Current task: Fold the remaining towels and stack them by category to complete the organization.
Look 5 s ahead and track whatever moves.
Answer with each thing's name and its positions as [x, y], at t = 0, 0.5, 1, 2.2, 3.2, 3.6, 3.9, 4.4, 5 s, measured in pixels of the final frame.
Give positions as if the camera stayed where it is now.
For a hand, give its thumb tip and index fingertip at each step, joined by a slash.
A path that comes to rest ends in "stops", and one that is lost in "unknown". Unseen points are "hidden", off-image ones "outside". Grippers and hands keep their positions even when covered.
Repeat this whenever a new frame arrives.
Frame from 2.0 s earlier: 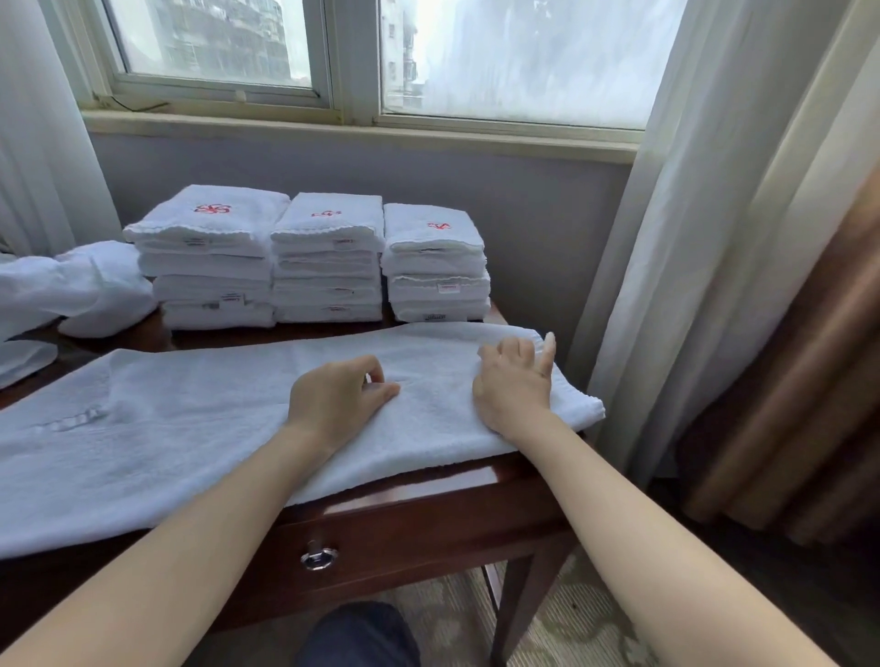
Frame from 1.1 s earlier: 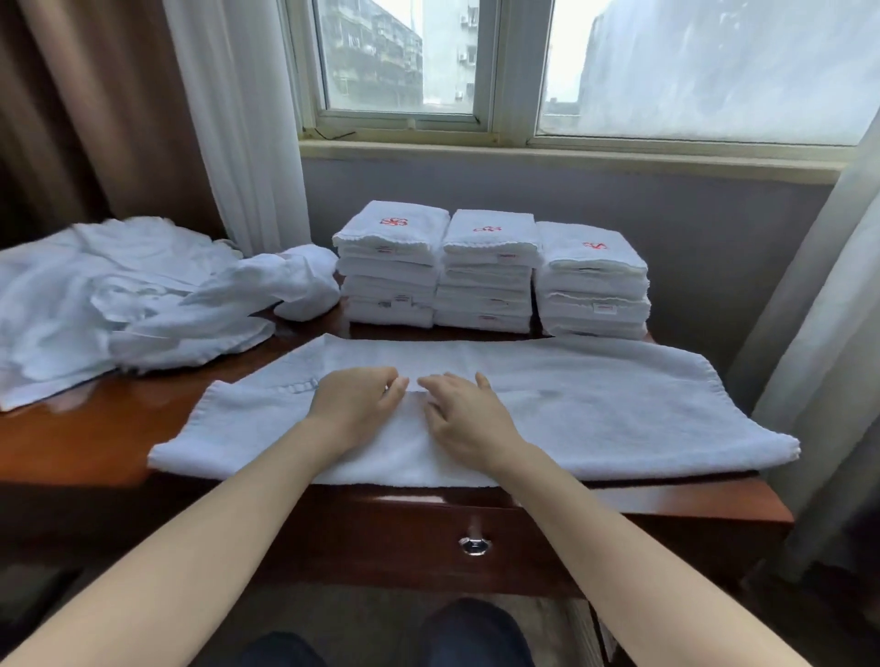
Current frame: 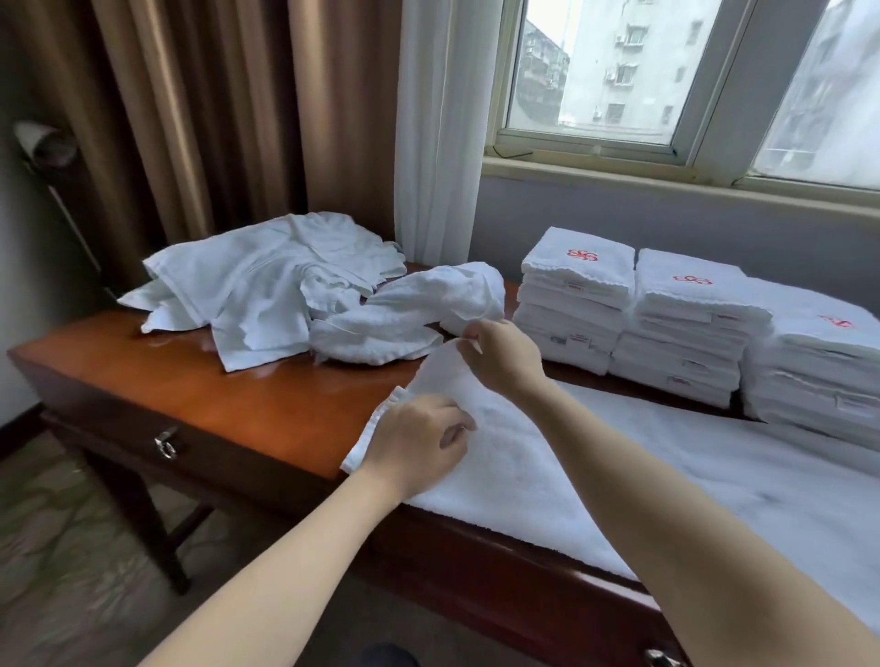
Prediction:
white towel with red logo: [653, 474] [647, 469] [620, 505] [576, 489] [516, 460] [548, 462] [551, 472] [541, 479] [576, 479]
left hand: [459, 434]/[470, 429] [443, 422]/[448, 391] [367, 393]/[374, 358] [523, 463]/[516, 420] [602, 473]/[618, 460] [594, 396]/[598, 400] [606, 435]/[612, 433] [632, 488]/[612, 496] [726, 526]/[715, 473]
right hand: [462, 338]/[465, 344] [438, 321]/[435, 329] [370, 374]/[377, 367] [596, 482]/[597, 449] [801, 478]/[777, 471] [878, 440]/[850, 435] outside/[867, 450] outside/[857, 550] [778, 521]/[781, 480]

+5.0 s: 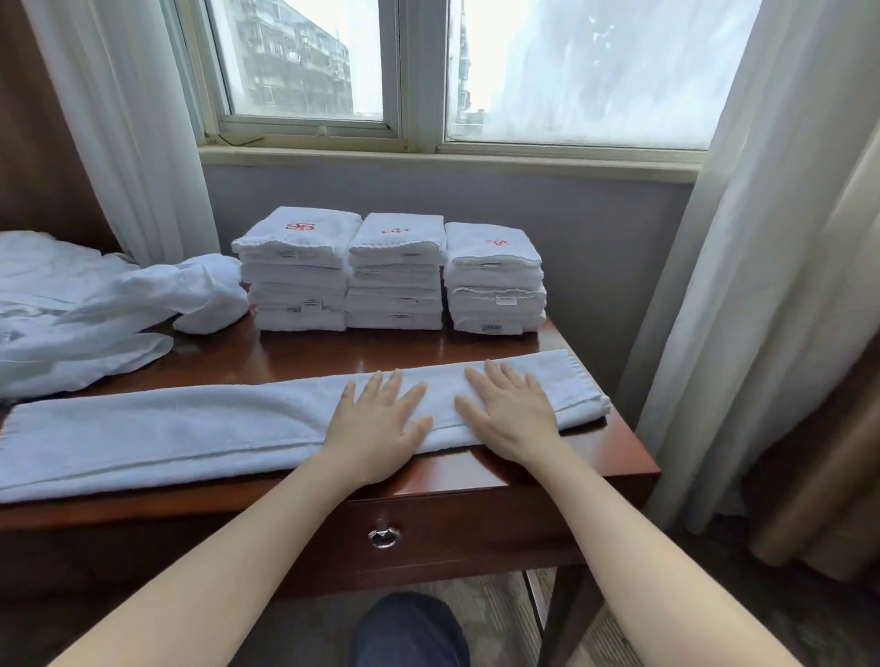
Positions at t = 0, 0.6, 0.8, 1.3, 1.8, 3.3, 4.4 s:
white towel with red logo: [309, 424] [357, 414] [368, 414] [362, 415] [390, 414] [398, 411] [420, 402]
left hand: [424, 413]/[421, 377] [354, 412]/[360, 381] [255, 450]/[269, 421] [219, 449]/[238, 423] [77, 427]/[103, 436] [288, 350]/[260, 296] [344, 403]/[333, 362]
right hand: [459, 395]/[469, 366] [380, 395]/[375, 364] [290, 431]/[282, 400] [271, 419]/[284, 427] [185, 421]/[172, 395] [281, 311]/[262, 325] [393, 393]/[394, 355]

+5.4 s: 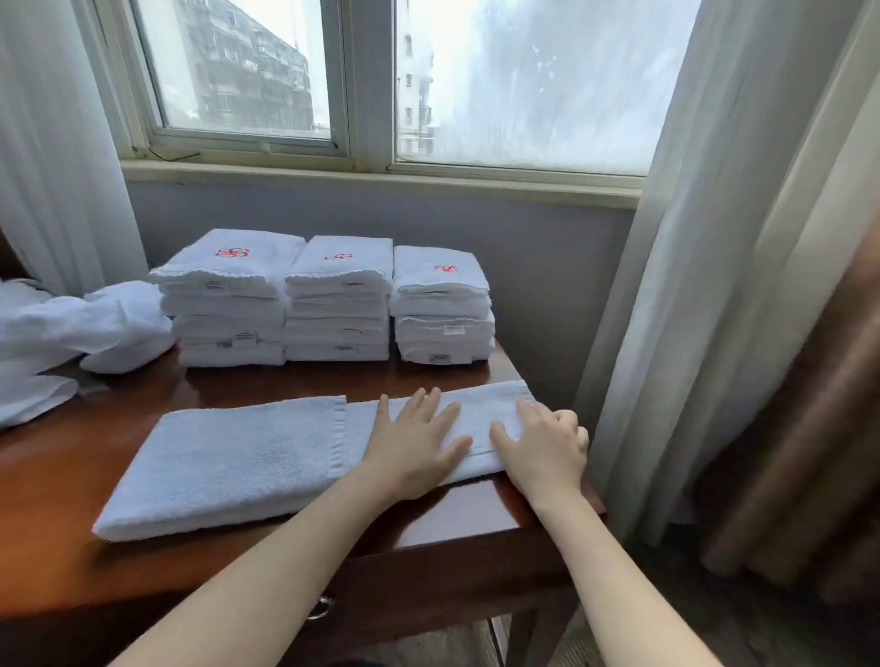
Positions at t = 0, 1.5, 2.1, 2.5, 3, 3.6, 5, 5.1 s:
white towel with red logo: [344, 454] [260, 456] [244, 458] [248, 460] [260, 456] [278, 449] [346, 377] [367, 346]
left hand: [465, 435]/[455, 399] [162, 425]/[156, 436] [153, 433]/[137, 461] [132, 439]/[130, 388] [204, 429]/[213, 395] [212, 441]/[205, 410] [246, 447]/[264, 340] [269, 407]/[289, 308]
right hand: [499, 420]/[516, 414] [265, 420]/[266, 401] [210, 428]/[227, 402] [214, 435]/[233, 401] [255, 396]/[242, 393] [296, 418]/[308, 386] [384, 432]/[377, 324] [410, 396]/[401, 295]

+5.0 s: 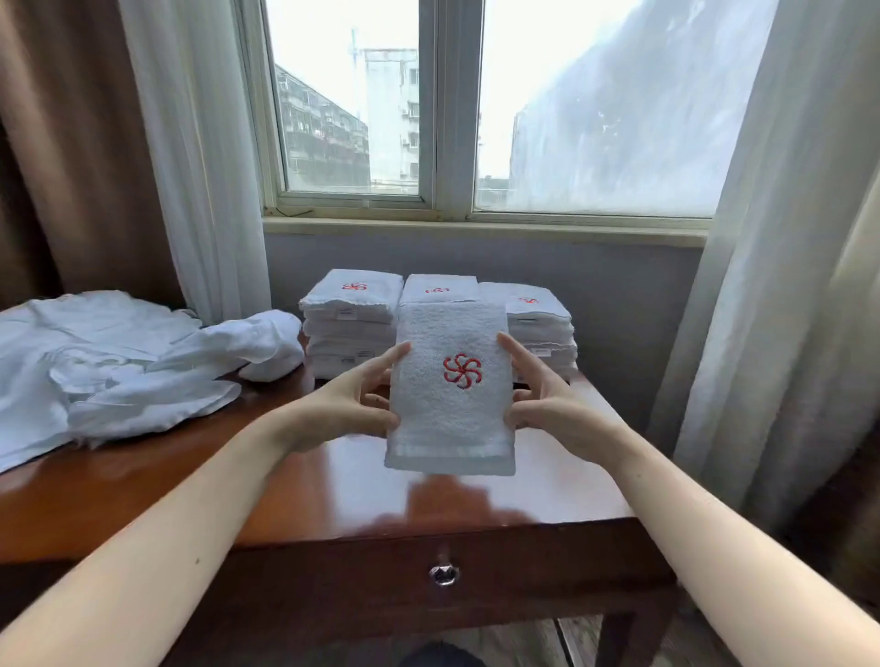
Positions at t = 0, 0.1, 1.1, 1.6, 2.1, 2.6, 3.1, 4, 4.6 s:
white towel with red logo: [451, 388] [468, 361] [519, 292] [521, 285] stops
white towel with dark flower logo: [186, 371] [186, 371] [186, 371] [186, 371] [186, 371] [186, 371] [232, 374] [238, 404] [328, 350]
left hand: [399, 429]/[409, 347] [412, 399]/[426, 324] [494, 297]/[508, 288] [492, 299]/[495, 286] [356, 368]/[357, 345] [191, 398]/[199, 369] [222, 386]/[227, 365] [169, 254]/[185, 264] [269, 178]/[264, 188]
right hand: [507, 422]/[497, 337] [522, 397]/[514, 315] [555, 304]/[543, 287] [540, 288]/[534, 276] [396, 346]/[382, 322] [269, 379]/[250, 366] [286, 369]/[278, 367] [251, 327]/[269, 316] [403, 223]/[431, 228]

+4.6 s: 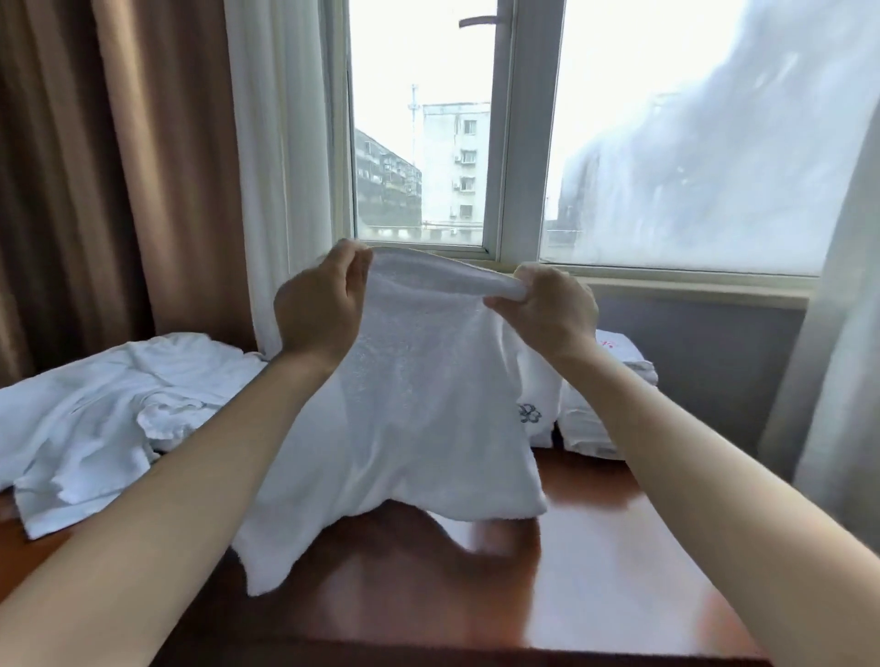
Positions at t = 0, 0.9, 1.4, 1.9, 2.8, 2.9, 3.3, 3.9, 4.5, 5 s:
white towel with dark flower logo: [392, 406] [456, 441] [444, 398] [418, 387] [372, 529] [384, 534] [398, 549] [413, 540] [413, 519] [398, 527]
left hand: [365, 251]/[357, 258] [430, 359]/[410, 358] [379, 297]/[382, 293] [370, 246]/[362, 235] [514, 509]/[500, 497] [532, 504]/[506, 494] [519, 479]/[514, 481] [503, 446]/[503, 451] [503, 421]/[506, 422] [519, 499]/[506, 509]
right hand: [489, 292]/[518, 298] [592, 384]/[599, 392] [594, 303]/[591, 304] [580, 266]/[573, 262] [544, 515]/[551, 503] [555, 524]/[564, 487] [600, 501]/[610, 478] [621, 467]/[610, 457] [650, 431]/[646, 434] [656, 510]/[661, 525]

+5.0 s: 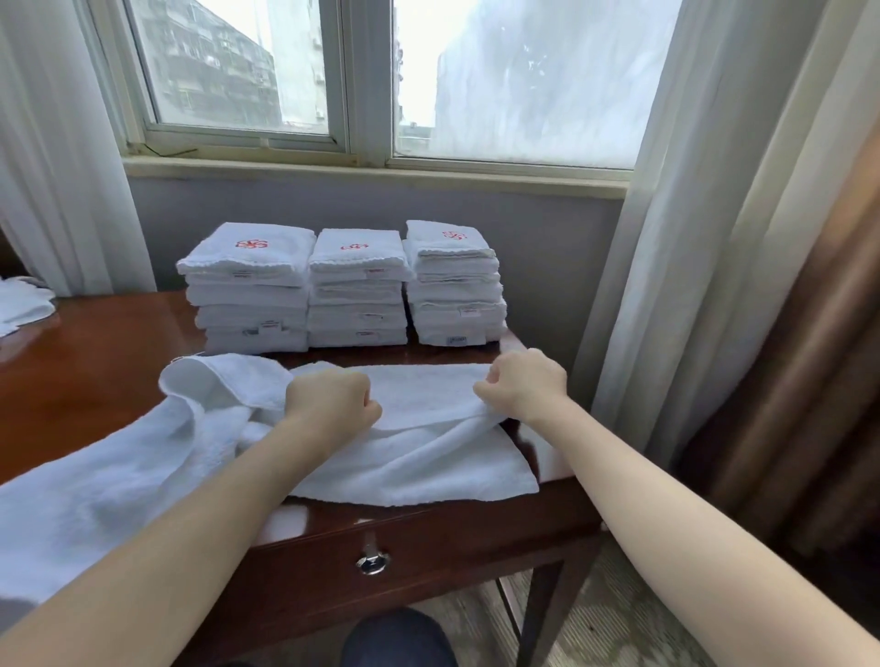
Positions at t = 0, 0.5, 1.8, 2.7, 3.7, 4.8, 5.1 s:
white towel with dark flower logo: [254, 447] [268, 433] [270, 446] [308, 435] [194, 422] [278, 426] [311, 429]
left hand: [365, 393]/[354, 405] [417, 396]/[416, 369] [433, 401]/[439, 388] outside/[69, 499] [13, 350]/outside [240, 402]/[243, 393] [320, 414]/[311, 389]
right hand: [491, 380]/[495, 392] [462, 384]/[451, 366] [500, 397]/[496, 414] [128, 458]/[91, 470] [51, 276]/[43, 269] [321, 385]/[320, 402] [379, 403]/[382, 375]

